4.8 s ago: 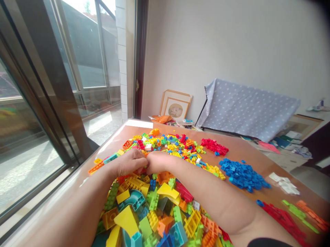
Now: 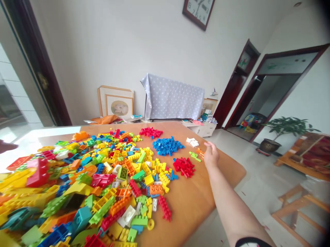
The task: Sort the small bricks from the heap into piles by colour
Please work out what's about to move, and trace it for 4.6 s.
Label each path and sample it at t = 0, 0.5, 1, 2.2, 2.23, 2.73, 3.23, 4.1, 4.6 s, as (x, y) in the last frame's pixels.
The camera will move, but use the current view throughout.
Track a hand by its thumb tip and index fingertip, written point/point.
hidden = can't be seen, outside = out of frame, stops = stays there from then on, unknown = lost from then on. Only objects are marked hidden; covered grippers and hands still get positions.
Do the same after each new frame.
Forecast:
right hand: (210, 145)/(208, 142) (180, 137)/(174, 136) (165, 147)/(161, 148) (149, 160)/(145, 161) (149, 161)/(145, 162) (141, 169)/(136, 165) (143, 167)/(140, 160) (145, 164)/(143, 158) (145, 163)/(142, 158)

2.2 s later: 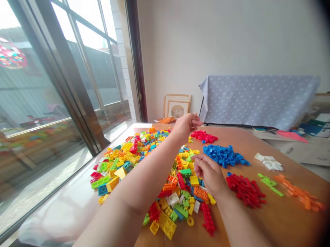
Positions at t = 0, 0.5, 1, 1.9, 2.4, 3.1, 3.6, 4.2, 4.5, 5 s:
left hand: (194, 113)/(196, 119) (153, 129)/(151, 130) unknown
right hand: (196, 159)/(192, 159) (188, 164)/(185, 159) (190, 163)/(188, 156) (193, 161)/(191, 155) (193, 161)/(190, 156) (198, 154)/(194, 156) (202, 155)/(195, 157) (201, 155)/(194, 158) (198, 153)/(190, 157) (199, 154)/(193, 158)

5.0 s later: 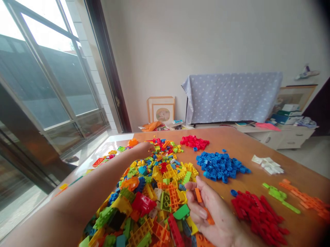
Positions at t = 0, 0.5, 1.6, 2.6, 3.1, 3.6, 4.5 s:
left hand: (151, 152)/(154, 152) (151, 156)/(153, 156) (150, 161)/(152, 161) unknown
right hand: (195, 179)/(187, 187) (196, 179)/(187, 187) (193, 182)/(186, 188) (198, 179)/(190, 182) (198, 176)/(189, 181) (200, 178)/(192, 180) (201, 178)/(192, 181)

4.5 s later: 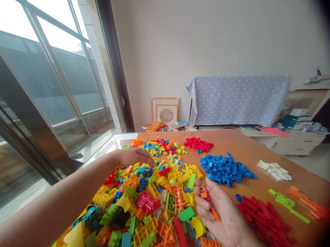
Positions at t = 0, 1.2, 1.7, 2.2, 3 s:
left hand: (152, 163)/(154, 166) (150, 152)/(149, 150) (145, 150)/(144, 151) (152, 155)/(148, 155) (157, 154)/(155, 152)

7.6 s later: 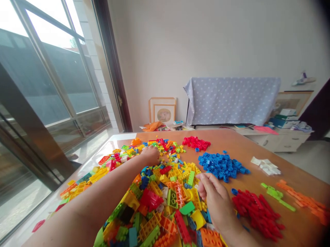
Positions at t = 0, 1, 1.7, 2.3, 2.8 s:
left hand: (159, 162)/(158, 161) (154, 152)/(158, 149) (160, 152)/(158, 150) (164, 149)/(162, 148) unknown

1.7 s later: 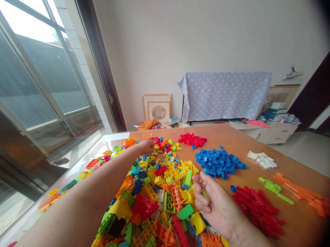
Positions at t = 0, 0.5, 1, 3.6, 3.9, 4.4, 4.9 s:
bunch of small lime green bricks: (205, 194) (205, 194) (206, 195) (203, 189) stops
right hand: (202, 174)/(196, 180) (201, 174)/(197, 179) (202, 174)/(197, 179) (198, 178)/(192, 174) (202, 176)/(198, 174) (200, 177)/(198, 178) (200, 176)/(197, 179)

